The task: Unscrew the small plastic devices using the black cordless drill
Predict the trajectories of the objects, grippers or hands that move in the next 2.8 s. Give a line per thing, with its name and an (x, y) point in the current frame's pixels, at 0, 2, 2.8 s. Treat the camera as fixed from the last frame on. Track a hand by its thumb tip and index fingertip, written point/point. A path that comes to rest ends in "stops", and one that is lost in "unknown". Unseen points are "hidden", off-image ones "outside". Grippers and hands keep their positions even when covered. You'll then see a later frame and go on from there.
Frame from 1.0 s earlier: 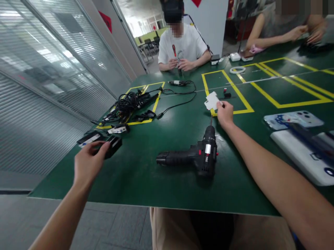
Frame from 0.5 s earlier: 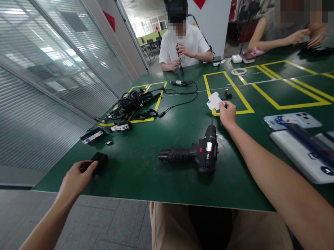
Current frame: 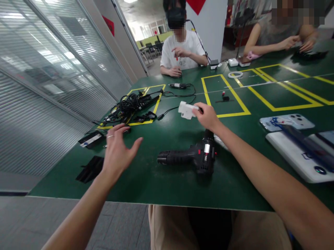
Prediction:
silver-white cover plate: (187, 110) hidden (94, 160)
small black plastic part: (201, 110) (201, 112) (177, 122)
left hand: (141, 140)/(129, 127) (121, 145)/(105, 133) (180, 126)/(180, 121)
right hand: (193, 111)/(191, 110) (197, 107)/(192, 104) (185, 118)/(183, 114)

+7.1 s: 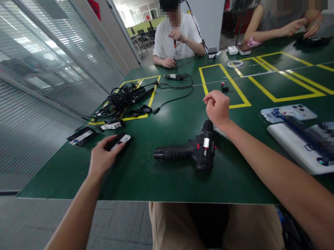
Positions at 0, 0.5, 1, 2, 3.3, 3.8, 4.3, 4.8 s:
black cordless drill: (199, 150) (199, 150) (199, 150) (199, 151) (223, 114) (224, 121) (223, 123) (223, 123)
black plastic device housing: (118, 143) (159, 120) (180, 108) (181, 109) (185, 106) stops
left hand: (124, 143)/(118, 136) (163, 123)/(160, 115) (182, 112)/(181, 103) (190, 159)/(192, 136) (184, 107)/(185, 104) (186, 107)/(187, 104) stops

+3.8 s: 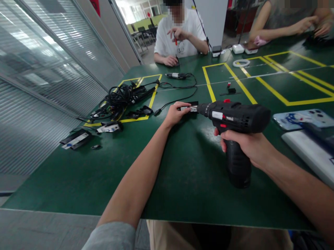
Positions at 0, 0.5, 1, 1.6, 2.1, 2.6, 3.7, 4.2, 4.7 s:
black cordless drill: (235, 127) (233, 130) (233, 130) (233, 130) (231, 130) (230, 131) stops
right hand: (219, 134)/(216, 135) (216, 137)/(216, 138) (216, 138)/(218, 143) (215, 138)/(215, 140) (215, 139)/(213, 140) (211, 142)/(213, 142) stops

